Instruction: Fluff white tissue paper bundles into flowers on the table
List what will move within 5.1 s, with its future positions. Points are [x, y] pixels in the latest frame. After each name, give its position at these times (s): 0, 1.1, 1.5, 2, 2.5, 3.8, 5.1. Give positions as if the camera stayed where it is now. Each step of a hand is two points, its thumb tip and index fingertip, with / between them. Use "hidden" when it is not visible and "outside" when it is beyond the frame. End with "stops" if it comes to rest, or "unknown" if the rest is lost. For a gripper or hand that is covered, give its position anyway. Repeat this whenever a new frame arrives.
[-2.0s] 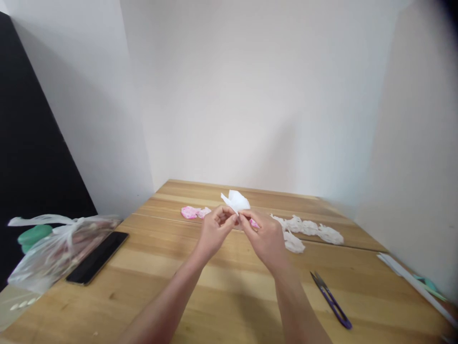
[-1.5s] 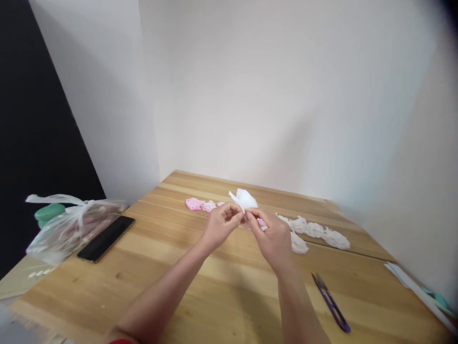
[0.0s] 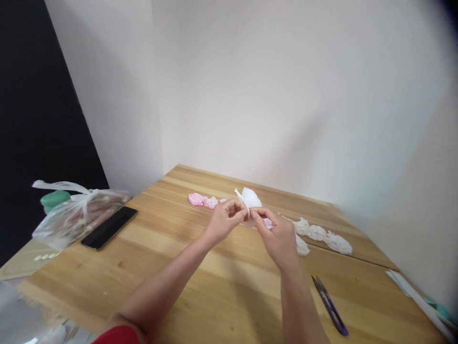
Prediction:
left hand: [249, 212]/[246, 214] [249, 209]/[243, 211] [241, 201]/[235, 206] [244, 205]/[238, 209] [241, 203]/[239, 205] [238, 200]/[236, 205] [237, 199]/[232, 213]
right hand: [254, 213]/[249, 215] [252, 212]/[248, 215] [257, 206]/[253, 208] [260, 205]/[254, 206] [249, 209]/[245, 209] [256, 205]/[252, 208] [266, 203]/[259, 205]

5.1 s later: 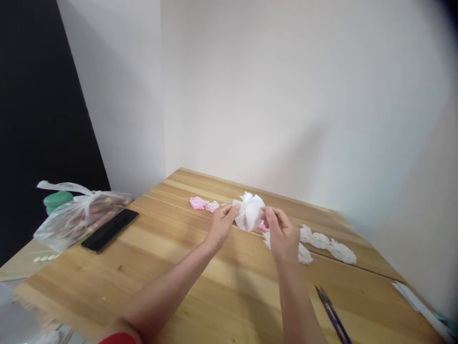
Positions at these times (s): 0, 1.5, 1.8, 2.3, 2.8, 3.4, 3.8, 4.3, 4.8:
white tissue paper flower: [249, 211] [249, 204] [247, 203] [251, 207] [249, 210] [251, 207] [251, 204] [257, 208] [260, 208]
left hand: [240, 205]/[234, 218] [247, 209]/[244, 217] [241, 203]/[240, 212] [247, 211]/[244, 212] [245, 207]/[241, 211] [247, 212]/[246, 214] [246, 214]/[247, 218] [248, 222]/[247, 225] [251, 220]/[248, 226]
right hand: [269, 210]/[262, 211] [253, 216]/[252, 215] [252, 216]/[252, 209] [256, 215]/[253, 217] [256, 214]/[252, 219] [274, 211]/[261, 214] [259, 216]/[256, 212] [270, 214]/[263, 218] [265, 214]/[261, 221]

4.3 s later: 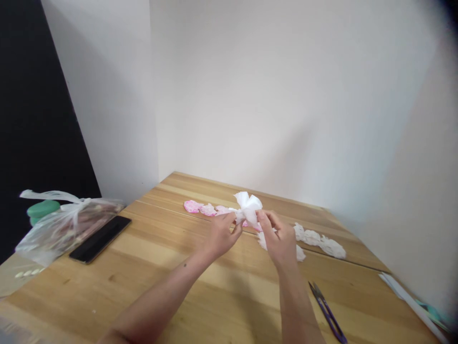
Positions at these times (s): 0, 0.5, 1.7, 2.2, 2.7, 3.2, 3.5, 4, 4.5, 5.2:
white tissue paper flower: [248, 208] [251, 208] [248, 210] [245, 216] [242, 211] [244, 212] [248, 207] [243, 211] [241, 207] [238, 206]
left hand: [240, 222]/[240, 226] [243, 221]/[240, 227] [246, 219]/[242, 221] [237, 212]/[236, 216] [234, 209]/[234, 213] [233, 205]/[234, 211] [242, 213]/[240, 212] [235, 208]/[232, 215] [233, 206]/[231, 213] [226, 202]/[224, 209]
right hand: [260, 213]/[254, 218] [256, 214]/[252, 221] [249, 215]/[245, 218] [252, 213]/[250, 216] [254, 214]/[250, 221] [251, 213]/[249, 221] [252, 211]/[250, 218] [253, 210]/[250, 215] [243, 217]/[245, 225] [256, 213]/[253, 217]

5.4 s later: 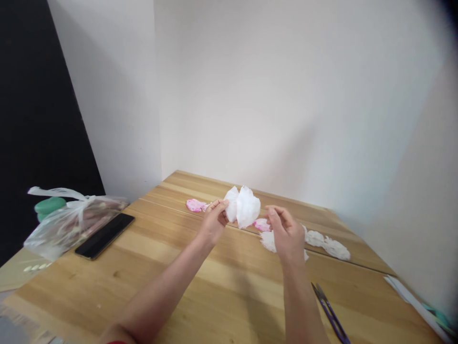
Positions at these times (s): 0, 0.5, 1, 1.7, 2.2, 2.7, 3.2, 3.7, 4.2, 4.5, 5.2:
white tissue paper flower: [242, 206] [240, 207] [241, 207] [247, 213] [248, 214] [244, 212] [240, 208] [241, 207] [242, 208] [242, 209] [244, 211]
left hand: [229, 201]/[225, 208] [227, 202]/[229, 201] [227, 201]/[229, 200] [233, 203]/[231, 196] [236, 207]/[233, 197] [236, 209]/[230, 193] [233, 208]/[227, 192] [232, 208]/[228, 194] [232, 209]/[229, 195] [235, 210]/[230, 195] [235, 211]/[235, 198]
right hand: [270, 209]/[266, 209] [268, 209]/[265, 204] [263, 210]/[257, 201] [256, 216]/[260, 199] [257, 214]/[261, 199] [260, 210]/[260, 198] [257, 217]/[253, 217] [251, 217]/[250, 214] [255, 218]/[252, 216] [251, 217]/[250, 213] [255, 215]/[253, 223]

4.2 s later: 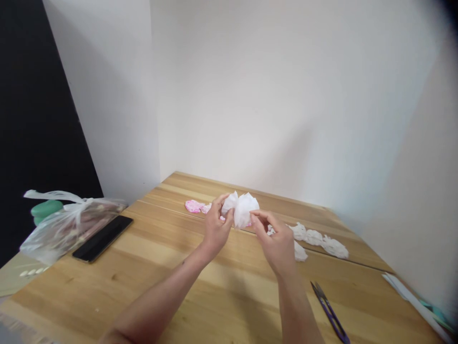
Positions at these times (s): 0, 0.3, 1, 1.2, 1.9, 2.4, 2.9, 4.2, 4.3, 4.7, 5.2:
white tissue paper flower: [240, 208] [241, 209] [243, 212] [241, 210] [238, 207] [240, 208] [249, 210] [251, 210] [251, 209] [246, 211] [244, 214]
left hand: [231, 209]/[228, 195] [233, 210]/[229, 196] [234, 212]/[234, 198] [232, 209]/[228, 194] [228, 203]/[220, 190] [231, 205]/[222, 190] [230, 202]/[226, 191] [233, 206]/[236, 210] [235, 207]/[238, 212] [232, 205]/[230, 213] [230, 204]/[228, 215]
right hand: [254, 218]/[251, 216] [250, 217]/[249, 213] [254, 215]/[252, 223] [267, 212]/[262, 214] [263, 208]/[261, 200] [249, 216]/[250, 204] [257, 211]/[259, 207] [259, 211]/[265, 198] [257, 212]/[264, 198] [264, 210]/[265, 198] [269, 208]/[264, 197]

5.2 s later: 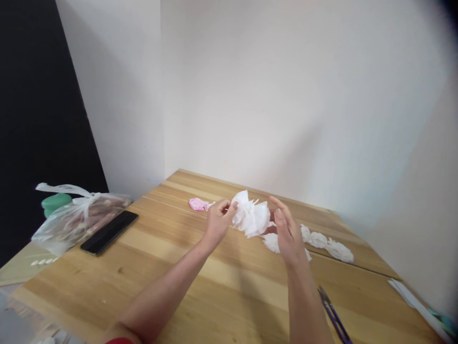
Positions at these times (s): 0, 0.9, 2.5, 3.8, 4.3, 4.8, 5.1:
white tissue paper flower: [250, 214] [279, 212] [247, 214] [227, 247] [233, 264] stops
left hand: [236, 203]/[233, 214] [244, 207]/[246, 212] [245, 226]/[241, 227] unknown
right hand: [276, 209]/[270, 198] [281, 207]/[270, 198] [286, 215]/[286, 198] [239, 241]/[235, 241] [244, 264]/[240, 259] [247, 266]/[240, 262] [252, 261]/[248, 256]

